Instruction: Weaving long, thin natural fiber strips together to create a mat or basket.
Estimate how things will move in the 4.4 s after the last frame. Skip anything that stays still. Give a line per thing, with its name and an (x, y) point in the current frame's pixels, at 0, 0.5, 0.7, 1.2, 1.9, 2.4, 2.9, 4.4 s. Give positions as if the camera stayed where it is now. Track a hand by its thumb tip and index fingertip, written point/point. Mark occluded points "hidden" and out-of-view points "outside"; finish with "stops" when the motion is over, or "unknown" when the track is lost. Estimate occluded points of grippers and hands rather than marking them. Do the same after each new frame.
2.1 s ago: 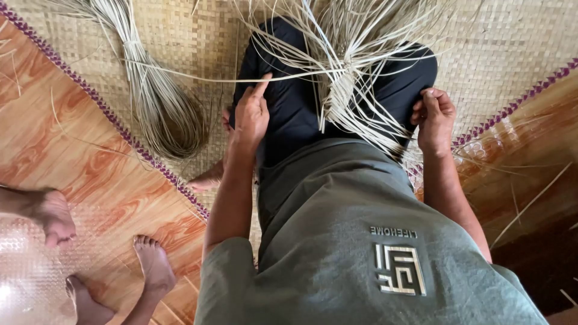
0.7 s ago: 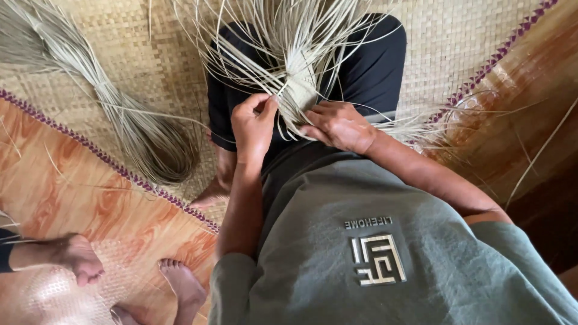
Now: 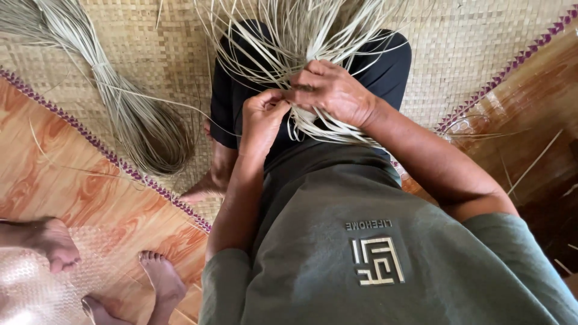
left hand: (290, 103)/(294, 99) (286, 98)/(286, 92) (287, 95)/(287, 87) (289, 91)/(294, 89) (289, 90)/(286, 89) (292, 98)/(291, 90) (281, 89)/(284, 89) (293, 95)/(290, 80)
right hand: (292, 97)/(295, 98) (291, 89)/(283, 80) (287, 82)/(281, 75) (301, 110)/(298, 108) (298, 103)/(299, 103) (265, 81)/(253, 73) (303, 104)/(295, 97) (294, 91)/(287, 86)

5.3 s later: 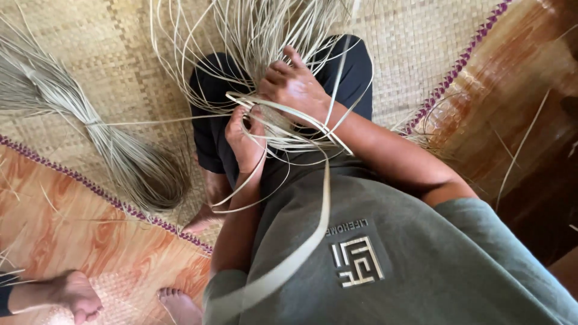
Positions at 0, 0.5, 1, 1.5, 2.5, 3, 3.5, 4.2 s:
partly woven fiber piece with loose strips: (271, 104) (271, 105) (275, 105) (279, 106) (276, 88) (274, 90) (288, 89) (280, 102)
left hand: (260, 106)/(255, 108) (259, 95)/(259, 103) (228, 75)/(226, 78) (98, 63)/(110, 65) (267, 117)/(263, 105) (268, 114)/(262, 87) (275, 93)/(270, 72) (225, 113)/(226, 98)
right hand: (255, 95)/(269, 88) (293, 117)/(289, 100) (322, 175)/(301, 166) (439, 117)/(448, 121) (289, 100)/(291, 106) (287, 94)/(290, 102) (290, 124)/(295, 114) (291, 142)/(293, 134)

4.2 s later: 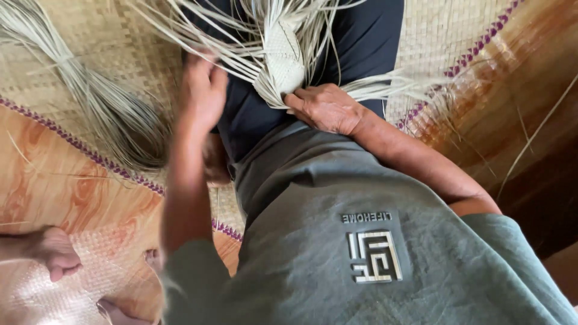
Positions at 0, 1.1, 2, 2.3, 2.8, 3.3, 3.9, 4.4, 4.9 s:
partly woven fiber piece with loose strips: (284, 61) (287, 64) (295, 66) (291, 67) (285, 72) (273, 65) (268, 72) (268, 78) (267, 83)
left hand: (218, 71)/(220, 53) (274, 68)/(269, 57) (284, 77)/(282, 67) (283, 82)/(282, 81) (271, 77)/(274, 77) (256, 82)/(246, 86) (249, 89)/(251, 91) (247, 92)/(251, 94) (248, 94)/(251, 92)
right hand: (292, 110)/(295, 102) (301, 86)/(301, 85) (198, 140)/(208, 145) (176, 174)/(192, 170) (199, 214)/(181, 210) (267, 77)/(278, 73) (275, 70)/(275, 67) (274, 105)/(270, 59) outside

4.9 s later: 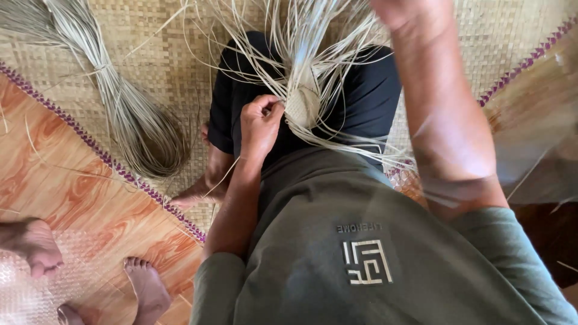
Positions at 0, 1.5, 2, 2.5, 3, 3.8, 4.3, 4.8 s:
partly woven fiber piece with loose strips: (303, 97) (300, 99) (308, 102) (312, 98) (308, 97) (299, 86) (302, 95) (302, 94)
left hand: (281, 105)/(284, 104) (281, 100)/(283, 95) (287, 100)/(288, 100) (293, 98)/(292, 96) (284, 94)/(283, 88) (278, 94)/(275, 84) (286, 90)/(285, 87) (280, 92)/(285, 89)
right hand: (338, 18)/(314, 16) (285, 89)/(284, 86) (296, 100)/(291, 100) (283, 78)/(285, 78) (302, 101)/(296, 97) (297, 98)/(286, 91) (275, 67)/(260, 56) (301, 98)/(300, 93)

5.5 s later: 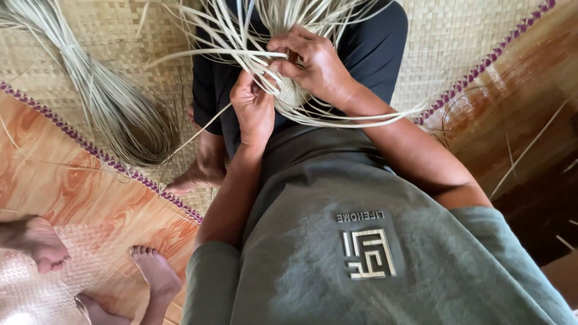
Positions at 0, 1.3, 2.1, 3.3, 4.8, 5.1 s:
partly woven fiber piece with loose strips: (289, 79) (295, 82) (293, 71) (316, 80) (311, 50) (303, 54)
left hand: (273, 78)/(268, 64) (275, 78)/(275, 75) (270, 65)/(273, 66) (308, 117)/(304, 83) (299, 68)/(298, 51) (296, 48)/(297, 41)
right hand: (277, 67)/(269, 51) (269, 123)/(261, 83) outside (321, 120)/(331, 104) (303, 98)/(314, 90) (298, 95)/(307, 87)

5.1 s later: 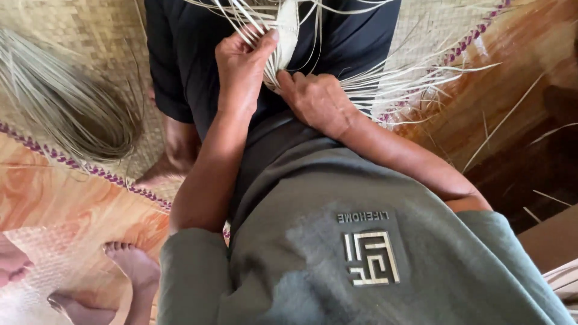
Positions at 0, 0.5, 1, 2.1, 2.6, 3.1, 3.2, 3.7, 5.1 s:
partly woven fiber piece with loose strips: (284, 43) (289, 41) (287, 39) (299, 48) (288, 42) (282, 47) (278, 48) (266, 56) (278, 58)
left hand: (275, 37)/(276, 28) (279, 39)/(277, 28) (279, 39)/(279, 25) (267, 28)/(276, 45) (266, 96)/(263, 78) (258, 56)/(245, 74) (250, 60)/(239, 71) (249, 66)/(253, 62) (258, 62)/(258, 56)
right hand: (280, 89)/(290, 80) (282, 90)/(290, 78) (281, 20)/(272, 11) (186, 182)/(189, 182) (327, 33)/(330, 19) (294, 96)/(307, 66) (286, 116)/(299, 79) (255, 62)/(246, 56) (271, 65)/(250, 54)

